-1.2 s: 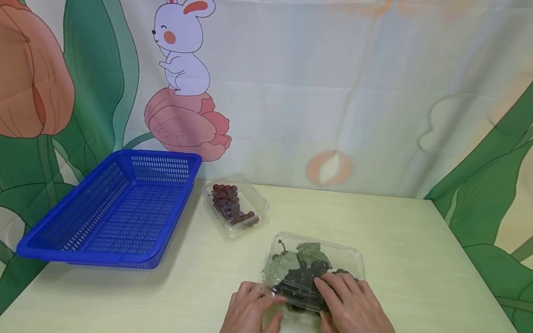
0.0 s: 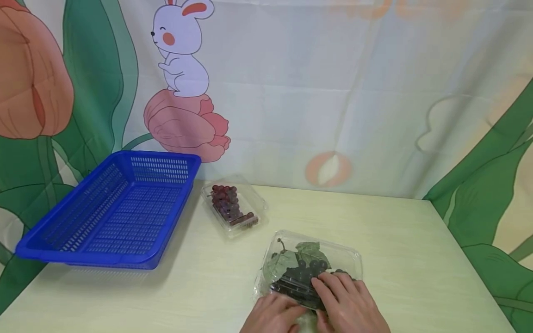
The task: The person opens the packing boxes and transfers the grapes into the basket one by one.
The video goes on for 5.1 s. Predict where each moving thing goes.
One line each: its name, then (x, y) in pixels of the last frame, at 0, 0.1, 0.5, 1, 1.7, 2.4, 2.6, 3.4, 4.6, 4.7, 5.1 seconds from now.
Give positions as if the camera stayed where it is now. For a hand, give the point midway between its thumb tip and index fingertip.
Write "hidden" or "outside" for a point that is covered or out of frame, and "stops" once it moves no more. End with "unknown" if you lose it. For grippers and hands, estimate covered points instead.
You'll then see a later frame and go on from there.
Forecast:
right hand: (304, 282) (304, 282) (303, 282) (314, 286) (327, 292) (328, 291) (327, 291) (334, 287) (346, 263) (346, 260) (344, 244)

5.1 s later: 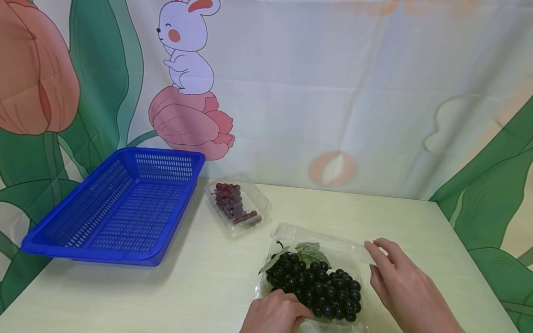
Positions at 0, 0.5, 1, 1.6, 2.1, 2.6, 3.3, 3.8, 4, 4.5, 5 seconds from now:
large clear plastic clamshell box: (315, 275) (316, 270) (316, 267) (316, 264) (317, 261) (317, 259) stops
right hand: (349, 245) (352, 236) (353, 226) (351, 218) (354, 214) (351, 208) (353, 203) (351, 203) (351, 202) (348, 203) (343, 209)

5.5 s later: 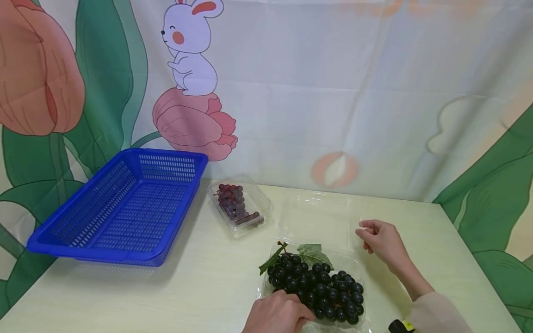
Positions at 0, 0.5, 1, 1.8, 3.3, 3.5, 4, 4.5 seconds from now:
right hand: (341, 221) (339, 226) (338, 228) (339, 230) (346, 253) (347, 257) (346, 267) (346, 270)

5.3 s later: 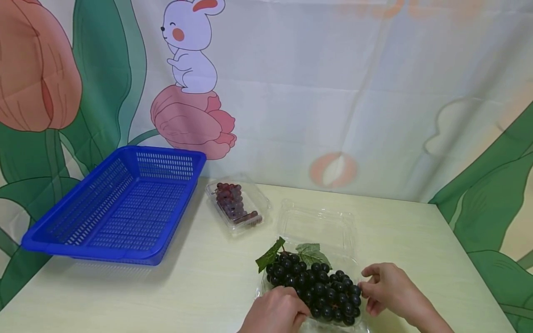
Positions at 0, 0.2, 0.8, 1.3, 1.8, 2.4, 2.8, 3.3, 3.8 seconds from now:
left hand: (296, 300) (294, 300) (293, 300) (296, 292) (294, 265) (279, 229) (270, 218) (268, 219) (271, 227)

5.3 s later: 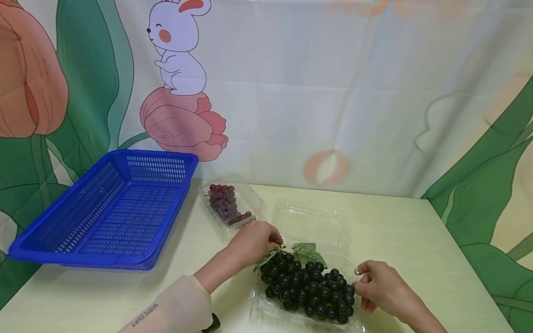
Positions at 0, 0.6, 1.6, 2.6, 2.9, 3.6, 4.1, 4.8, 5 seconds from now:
bunch of black grapes with green leaves: (306, 285) (308, 284) (310, 285) (313, 283) (316, 282) (314, 275) (311, 260) (305, 248) (303, 245)
left hand: (274, 237) (282, 240) (290, 239) (300, 237) (303, 234) (310, 225) (314, 214) (310, 200) (309, 196)

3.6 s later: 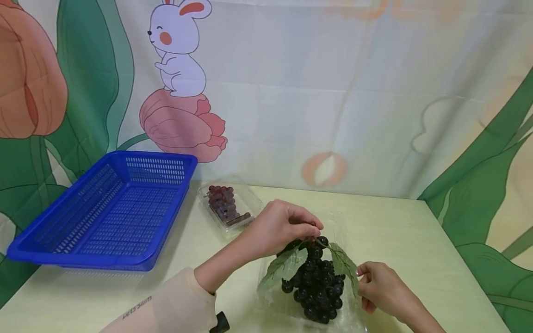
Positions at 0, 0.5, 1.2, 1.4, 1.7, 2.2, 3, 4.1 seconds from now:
bunch of black grapes with green leaves: (313, 275) (311, 260) (304, 247) (303, 244) (298, 240) (288, 231) (264, 214) (217, 201)
left hand: (309, 225) (313, 214) (309, 200) (308, 196) (304, 189) (293, 180) (265, 162) (219, 146)

